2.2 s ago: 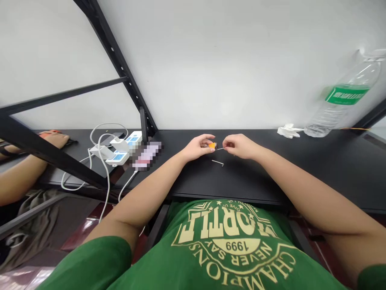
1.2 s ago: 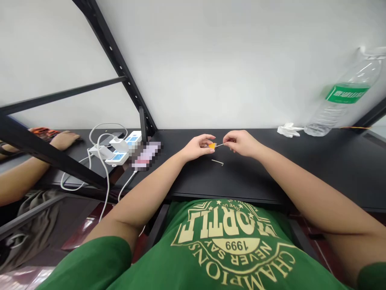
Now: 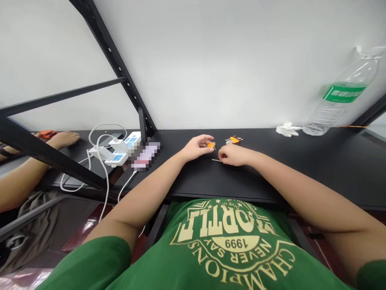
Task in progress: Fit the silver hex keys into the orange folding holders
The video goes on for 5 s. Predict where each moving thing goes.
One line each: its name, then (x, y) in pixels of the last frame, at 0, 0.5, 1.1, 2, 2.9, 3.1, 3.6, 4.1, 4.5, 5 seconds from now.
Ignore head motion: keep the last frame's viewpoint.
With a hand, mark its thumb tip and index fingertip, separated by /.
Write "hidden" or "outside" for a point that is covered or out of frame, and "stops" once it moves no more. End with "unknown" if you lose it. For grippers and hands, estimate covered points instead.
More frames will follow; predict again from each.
thin silver hex key: (217, 160) (218, 162) (219, 161) (218, 148) (217, 147) (215, 144) (214, 143) hidden hidden hidden
tiny silver hex key: hidden hidden (219, 163) (219, 163) (219, 163) (219, 163) (219, 163) (219, 163) (221, 163) (218, 145)
right hand: (224, 161)/(223, 163) (225, 162)/(225, 164) (228, 164)/(228, 166) (226, 151)/(225, 152) (220, 148)/(219, 152) (219, 148)/(216, 146) (216, 145)/(217, 144) (219, 150)/(214, 148) (229, 165)/(229, 166) (224, 149)/(223, 150)

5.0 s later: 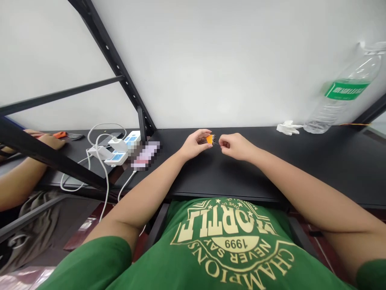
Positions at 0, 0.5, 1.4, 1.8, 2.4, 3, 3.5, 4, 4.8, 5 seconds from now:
orange hex key holder: (209, 139) (210, 140) (212, 143) (213, 143) (214, 146) (209, 145) (211, 146) (212, 147) (205, 144) (205, 144)
left hand: (214, 147)/(211, 134) (214, 148)/(212, 135) (216, 151)/(214, 136) (216, 152)/(215, 137) (217, 154)/(215, 140) (211, 153)/(211, 141) (213, 153)/(212, 141) (214, 155)/(215, 143) (207, 150)/(207, 140) (208, 151)/(209, 140)

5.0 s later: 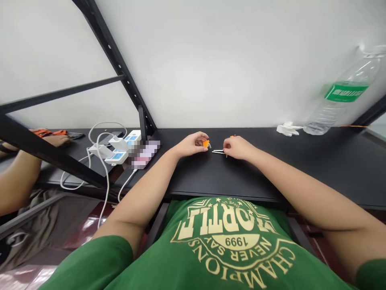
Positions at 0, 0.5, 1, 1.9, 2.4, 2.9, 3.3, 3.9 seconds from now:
orange hex key holder: (206, 143) (209, 145) (213, 147) (206, 145) (207, 145) (212, 147) (212, 148) (207, 147)
right hand: (226, 150)/(226, 152) (229, 149)/(225, 150) (221, 150)/(218, 147) (227, 151)/(226, 152) (230, 152)/(226, 151) (219, 149)/(216, 151) (218, 152)/(218, 153) (229, 155)/(232, 156)

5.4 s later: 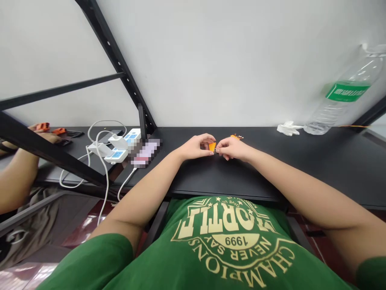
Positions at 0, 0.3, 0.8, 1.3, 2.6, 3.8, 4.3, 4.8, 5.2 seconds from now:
right hand: (217, 152)/(219, 154) (223, 154)/(226, 153) (225, 150)/(228, 151) (227, 155)/(222, 152) (218, 152)/(217, 155) (221, 154)/(222, 154) (222, 152)/(224, 154) (227, 154)/(231, 155) (225, 155)/(223, 152)

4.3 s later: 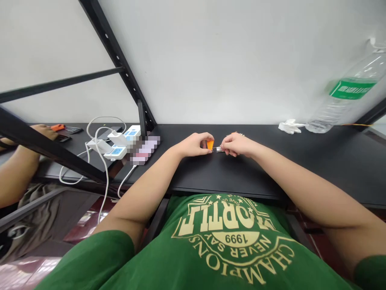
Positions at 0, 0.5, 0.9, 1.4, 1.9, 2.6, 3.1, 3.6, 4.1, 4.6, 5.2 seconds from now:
tiny silver hex key: hidden hidden hidden hidden (215, 147) (221, 146) (222, 156) (222, 153) (221, 152) (218, 154) (221, 151)
right hand: (222, 149)/(224, 152) (227, 151)/(232, 153) (226, 153)/(223, 150) (226, 153)/(223, 150) (217, 148)/(216, 151) (225, 148)/(227, 147) (226, 151)/(228, 151) (226, 153)/(222, 150) (226, 152)/(228, 154) (224, 154)/(224, 157) (228, 152)/(225, 152)

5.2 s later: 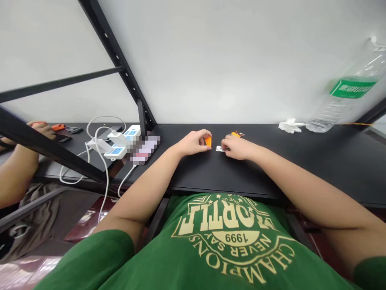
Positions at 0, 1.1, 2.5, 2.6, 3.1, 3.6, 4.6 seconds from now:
largest silver hex key: hidden (227, 145) (217, 137) (218, 137) (211, 137) hidden hidden
large silver hex key: hidden (224, 148) (224, 148) (224, 148) (224, 148) (224, 148) (220, 135)
right hand: (228, 152)/(225, 151) (234, 151)/(236, 150) (227, 136)/(221, 138) (226, 138)/(218, 140) (231, 144)/(230, 145) (233, 149)/(232, 151) (230, 135)/(225, 138)

